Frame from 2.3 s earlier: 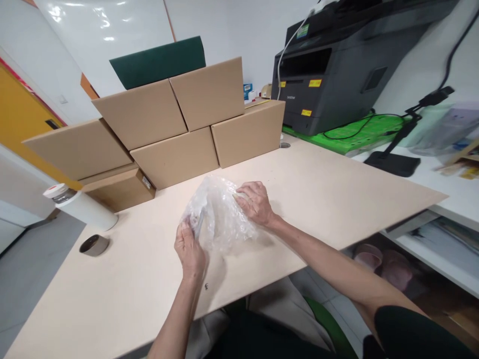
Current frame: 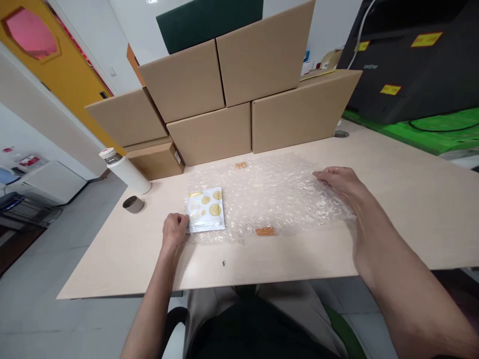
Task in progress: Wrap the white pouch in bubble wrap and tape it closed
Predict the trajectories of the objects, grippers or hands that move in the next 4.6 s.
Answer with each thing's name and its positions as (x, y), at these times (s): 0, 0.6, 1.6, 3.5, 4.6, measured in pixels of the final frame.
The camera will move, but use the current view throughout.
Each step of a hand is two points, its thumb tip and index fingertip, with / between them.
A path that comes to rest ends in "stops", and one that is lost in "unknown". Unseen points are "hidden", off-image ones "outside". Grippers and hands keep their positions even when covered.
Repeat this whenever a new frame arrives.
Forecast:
clear bubble wrap sheet with orange tape: (266, 197) (256, 199) (257, 189) (253, 202) (258, 205)
white pouch with yellow circles: (206, 209) (202, 210) (233, 198) (249, 195) (253, 197)
left hand: (187, 215)/(186, 224) (184, 215)/(181, 218) (232, 200)/(223, 193) (231, 182)/(224, 176) (249, 213)/(243, 179)
right hand: (311, 173)/(322, 179) (213, 209)/(214, 211) (243, 196)/(243, 202) (258, 185)/(262, 175) (251, 196)/(251, 175)

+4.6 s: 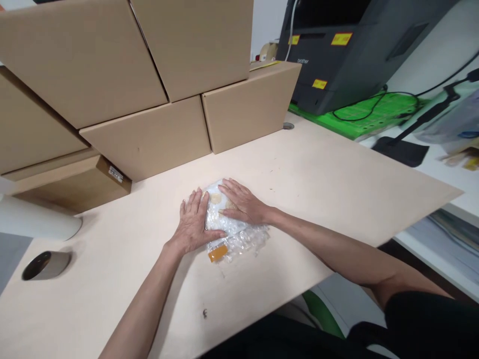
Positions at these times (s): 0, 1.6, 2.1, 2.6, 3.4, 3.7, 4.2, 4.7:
clear bubble wrap sheet with orange tape: (231, 221) (194, 220) (236, 227) (223, 234) (227, 230) (215, 229) (203, 244) (212, 225)
white pouch with yellow circles: (223, 211) hidden (195, 243) (198, 248) (149, 258) (148, 259) (163, 262) (184, 232)
right hand: (222, 214)/(216, 187) (254, 179)/(254, 175) (280, 153)/(272, 163) (259, 179)/(264, 174) (262, 186)/(265, 181) (226, 193)/(222, 181) (152, 259)/(141, 268) (190, 249)/(183, 241)

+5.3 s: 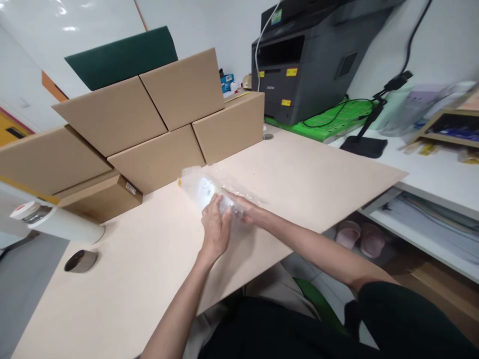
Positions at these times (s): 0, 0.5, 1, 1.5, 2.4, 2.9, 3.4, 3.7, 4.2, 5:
clear bubble wrap sheet with orange tape: (213, 195) (214, 197) (221, 232) (214, 216) (217, 218) (214, 210) (216, 211) (209, 212) (209, 207) (211, 218)
white pouch with yellow circles: (212, 197) (217, 202) (216, 223) (211, 211) (213, 211) (207, 208) (210, 208) (189, 222) (182, 230) (192, 235)
left hand: (228, 208)/(222, 196) (232, 210)/(230, 201) (163, 217)/(195, 210) (198, 211)/(190, 199) (211, 219)/(204, 203) (228, 228)/(221, 207) (219, 221)/(218, 205) (180, 225)/(175, 210) (173, 254)/(145, 247) (150, 281)/(143, 277)
right hand: (220, 190)/(214, 202) (218, 197)/(225, 194) (226, 209)/(222, 203) (215, 201)/(208, 194) (212, 210)/(209, 194) (230, 196)/(226, 186) (226, 203)/(224, 203) (227, 198)/(229, 196) (232, 190)/(234, 183) (244, 196)/(240, 188)

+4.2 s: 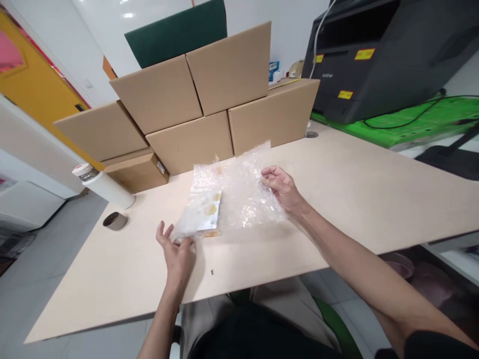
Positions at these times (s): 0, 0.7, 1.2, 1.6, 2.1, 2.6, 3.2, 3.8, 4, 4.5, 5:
clear bubble wrap sheet with orange tape: (232, 195) (231, 208) (230, 207) (230, 207) (221, 210) (220, 199) (226, 197) (244, 185) (244, 186) (247, 231) (234, 208)
white pouch with yellow circles: (202, 212) (210, 220) (197, 225) (178, 231) (174, 233) (210, 210) (208, 203) (246, 192) (244, 192) (240, 215) (230, 202)
left hand: (190, 233)/(166, 220) (167, 251)/(161, 246) (176, 236)/(178, 245) (158, 245)/(159, 253) (155, 244)/(153, 242) (219, 218)/(220, 214) (201, 214)/(193, 201) (266, 206)/(260, 194) (262, 207)/(256, 193) (188, 199)/(223, 198) unknown
right hand: (262, 182)/(264, 175) (272, 192)/(268, 183) (274, 195)/(275, 195) unknown

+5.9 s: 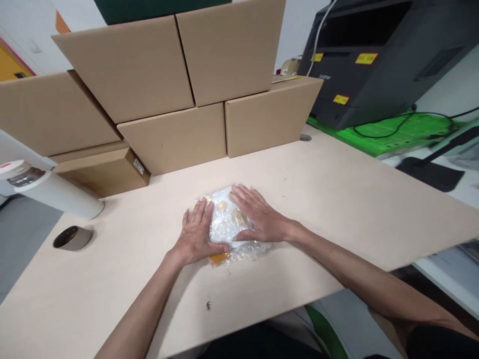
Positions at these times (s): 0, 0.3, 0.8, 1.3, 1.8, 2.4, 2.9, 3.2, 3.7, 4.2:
clear bubble wrap sheet with orange tape: (234, 224) (231, 227) (229, 223) (227, 221) (229, 217) (218, 218) (233, 225) (232, 226) (240, 207) (229, 211)
white pouch with yellow circles: (228, 216) (228, 219) (227, 220) (225, 214) (224, 211) (222, 231) (225, 234) (198, 231) (210, 227) (222, 226)
left hand: (227, 246)/(214, 202) (226, 250)/(212, 201) (215, 253)/(203, 199) (203, 220)/(188, 197) (199, 212)/(197, 220) (191, 208)/(182, 187) (261, 288)/(259, 236) (199, 274)/(194, 230) (225, 261)/(225, 236) (149, 276)/(133, 262)
right hand: (233, 238)/(225, 193) (219, 234)/(212, 197) (249, 240)/(226, 196) (238, 202)/(237, 179) (242, 208)/(241, 189) (240, 200)/(227, 208) (235, 225)/(228, 211) (244, 203)/(246, 198) (265, 186)/(256, 177) (271, 186)/(273, 181)

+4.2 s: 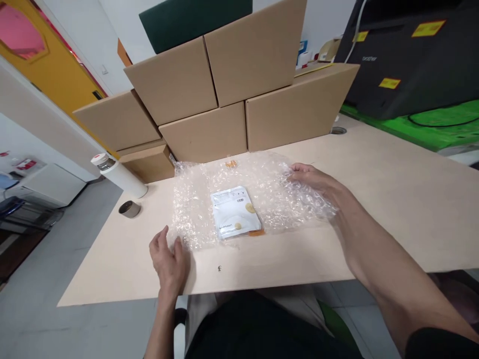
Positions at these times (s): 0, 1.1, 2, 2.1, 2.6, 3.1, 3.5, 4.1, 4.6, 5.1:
clear bubble wrap sheet with orange tape: (243, 199) (253, 197) (245, 194) (244, 195) (254, 189) (260, 186) (272, 180) (277, 198) (257, 210) (255, 206)
white pouch with yellow circles: (236, 211) (197, 212) (197, 200) (210, 203) (229, 197) (232, 190) (269, 181) (272, 189) (253, 201) (250, 198)
left hand: (177, 238)/(167, 228) (179, 221)/(179, 230) (187, 200)/(188, 206) (201, 192)/(208, 198) (241, 208)/(243, 207) (222, 190)/(215, 183) (293, 196)/(290, 188) (276, 199)/(275, 185) (236, 194)/(237, 187) (243, 204)/(234, 184)
right hand: (285, 179)/(288, 174) (289, 180)/(294, 172) (205, 218)/(206, 219) (215, 213)/(215, 220) (246, 206)/(240, 205) (239, 198)/(238, 200) (306, 192)/(299, 187) (275, 188)/(278, 187) (259, 186)/(261, 188) (252, 200)/(251, 179)

